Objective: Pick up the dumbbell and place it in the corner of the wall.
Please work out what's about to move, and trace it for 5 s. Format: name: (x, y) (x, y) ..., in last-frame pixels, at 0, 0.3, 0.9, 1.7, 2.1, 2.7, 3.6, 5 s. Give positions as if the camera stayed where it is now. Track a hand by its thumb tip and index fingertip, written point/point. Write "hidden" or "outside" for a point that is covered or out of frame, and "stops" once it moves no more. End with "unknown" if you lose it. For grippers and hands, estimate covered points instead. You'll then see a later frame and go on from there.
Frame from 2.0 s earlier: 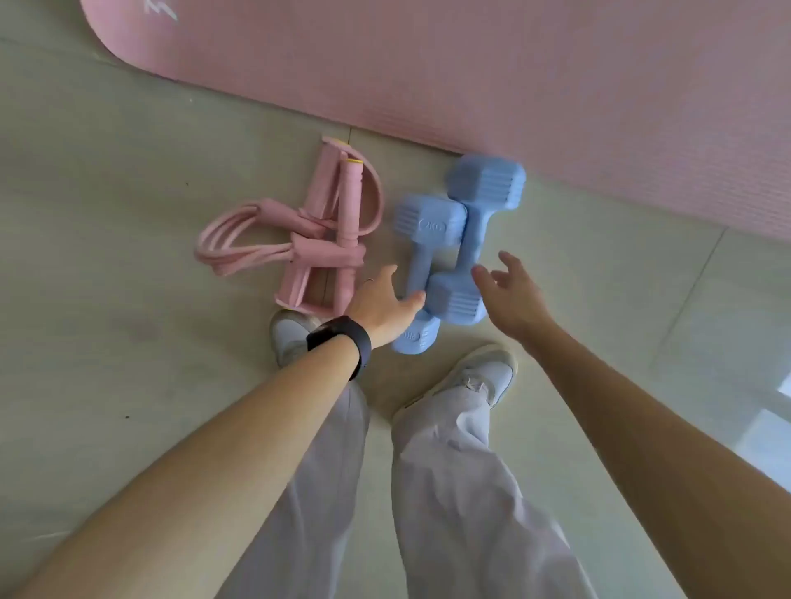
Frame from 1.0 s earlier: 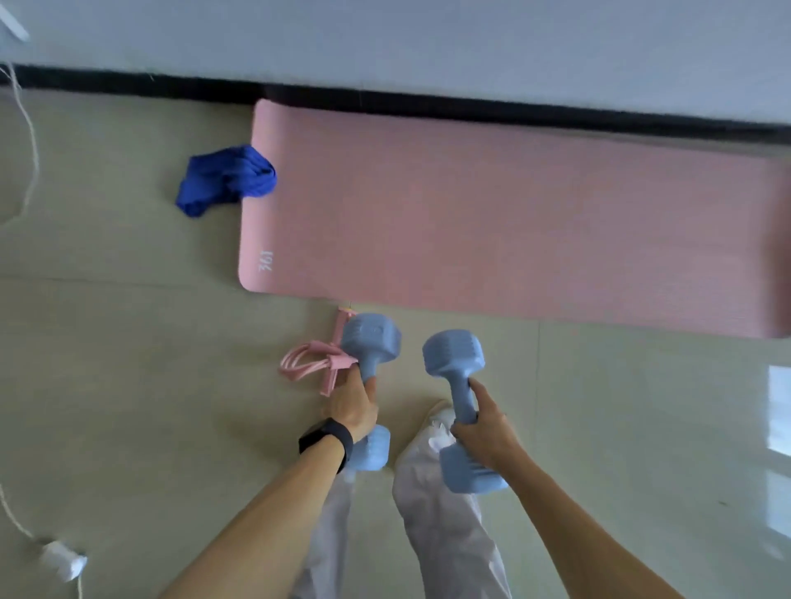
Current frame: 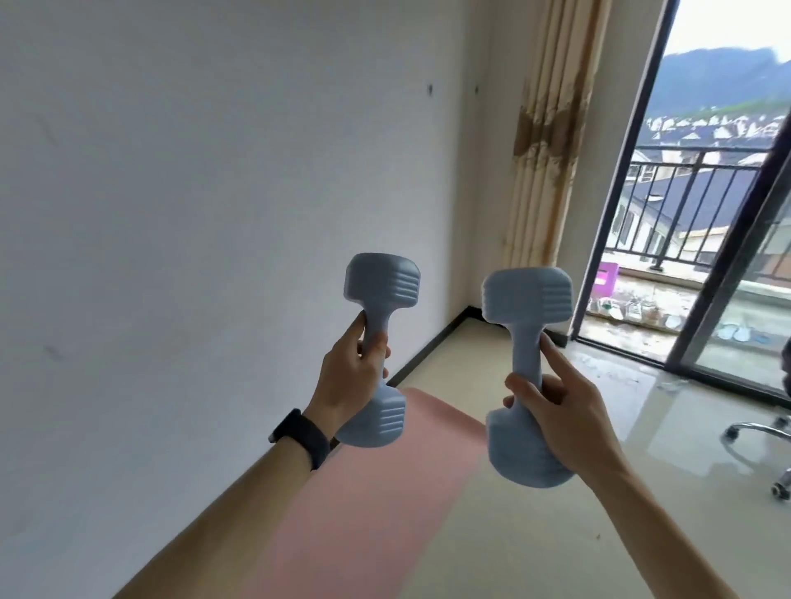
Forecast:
blue dumbbell: (376, 347) (491, 295) (554, 300) (548, 253) (546, 243) (540, 265) (537, 346) (545, 327)
blue dumbbell: (528, 373) (643, 316) (638, 310) (611, 261) (601, 245) (580, 267) (557, 355) (558, 329)
left hand: (382, 329)/(388, 325) (502, 282)/(496, 269) (563, 288)/(559, 282) (554, 243)/(551, 244) (551, 234)/(550, 235) (544, 258)/(542, 262) (540, 342)/(538, 344) (552, 268)/(552, 272)
right hand: (515, 372)/(535, 320) (629, 315)/(642, 278) (630, 307)/(636, 288) (606, 258)/(612, 246) (596, 243)/(599, 232) (576, 263)/(578, 260) (555, 348)/(557, 351) (569, 265)/(569, 268)

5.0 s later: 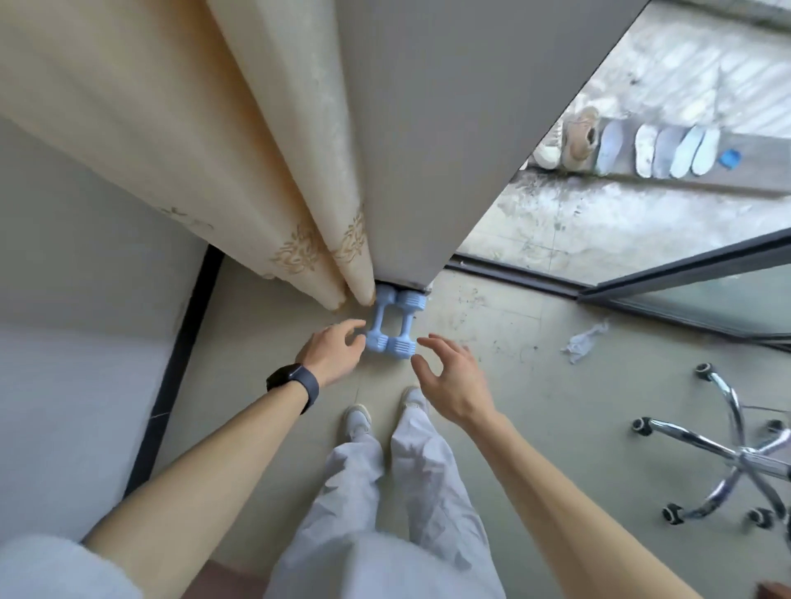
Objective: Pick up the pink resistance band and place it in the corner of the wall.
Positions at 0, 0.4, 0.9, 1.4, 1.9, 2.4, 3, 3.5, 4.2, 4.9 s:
left hand: (361, 337)/(364, 323) (269, 334)/(254, 286) unknown
right hand: (417, 358)/(419, 340) (414, 327)/(404, 265) unknown

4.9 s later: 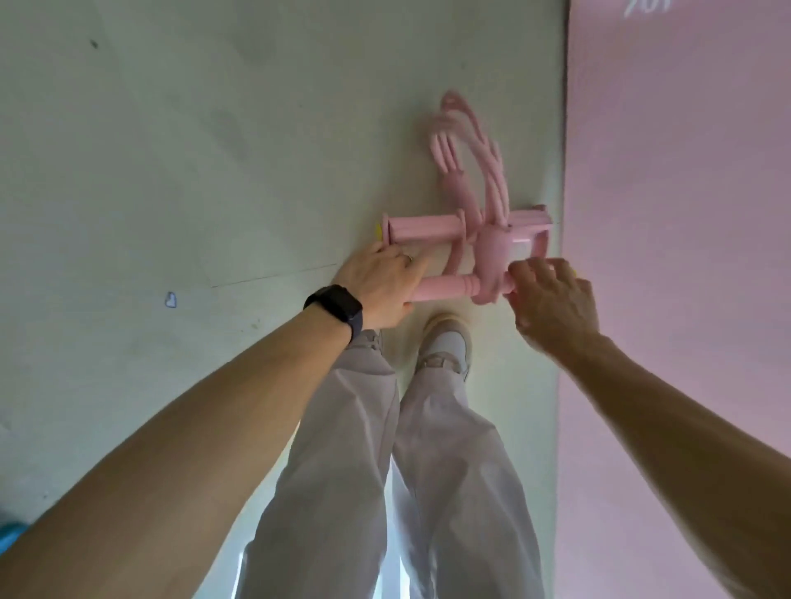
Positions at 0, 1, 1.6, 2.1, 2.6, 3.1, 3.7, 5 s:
pink resistance band: (476, 241) hidden hidden hidden hidden outside outside outside

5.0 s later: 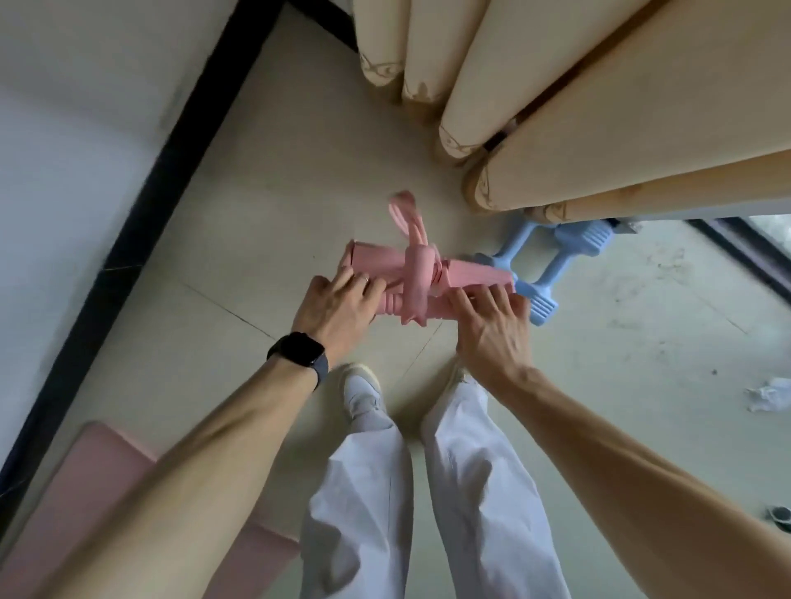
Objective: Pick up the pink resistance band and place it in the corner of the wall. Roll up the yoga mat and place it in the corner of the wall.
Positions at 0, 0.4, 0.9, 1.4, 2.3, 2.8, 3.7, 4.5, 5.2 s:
pink resistance band: (420, 274) (416, 219) (410, 223) (430, 199) (439, 239) (439, 239) hidden hidden hidden
left hand: (349, 319)/(361, 301) (358, 231)/(368, 224) (365, 251)/(359, 225) (371, 230)/(374, 196) unknown
right hand: (477, 330)/(457, 290) (427, 262)/(429, 243) (418, 270)/(425, 259) (446, 263)/(451, 233) unknown

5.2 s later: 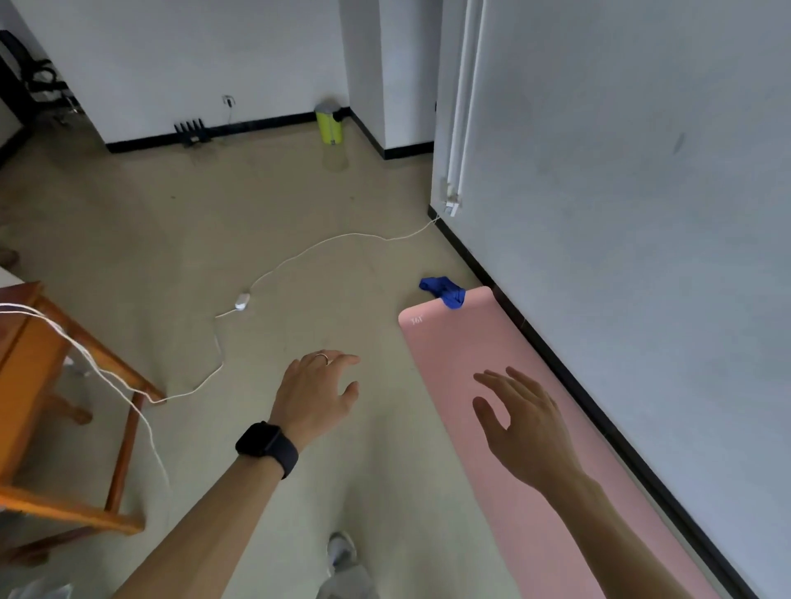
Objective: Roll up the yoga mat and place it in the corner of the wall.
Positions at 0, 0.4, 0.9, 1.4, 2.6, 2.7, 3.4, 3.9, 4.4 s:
pink yoga mat: (531, 457) (531, 457) (531, 457) (531, 457) (531, 457) (531, 457) (455, 326) stops
left hand: (353, 381)/(355, 356) (360, 278)/(366, 266) (422, 253)/(427, 250) (428, 253)/(430, 252) (440, 297)/(436, 302) (442, 298)/(438, 303) (442, 314)/(446, 304) (449, 314)/(449, 310) (453, 318)/(454, 310)
right hand: (480, 401)/(476, 377) (452, 298)/(456, 286) (477, 270)/(481, 267) (463, 265)/(466, 265) (452, 297)/(456, 300) (452, 289)/(457, 291) (452, 300)/(461, 306) (459, 308)/(467, 310) (465, 319)/(469, 313)

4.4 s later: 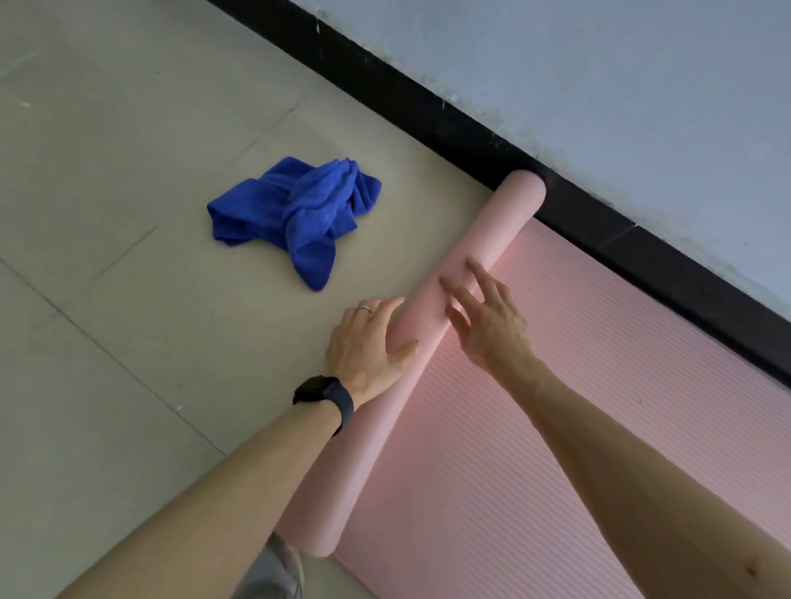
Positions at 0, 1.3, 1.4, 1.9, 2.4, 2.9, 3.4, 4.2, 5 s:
pink yoga mat: (433, 371) (498, 417) (501, 420) (554, 448) (591, 468) (612, 496) (687, 543) (749, 591) outside
left hand: (413, 338)/(396, 295) (511, 392)/(497, 334) (502, 382)/(492, 329) (569, 427)/(560, 376) (608, 472)/(626, 418) (615, 436)/(642, 412) (713, 494)/(726, 464) (746, 528)/outside outside
right hand: (447, 310)/(447, 279) (537, 380)/(522, 310) (564, 400)/(545, 326) (585, 381)/(580, 344) (644, 451)/(634, 427) (656, 447)/(664, 433) (616, 588)/(703, 579) outside outside

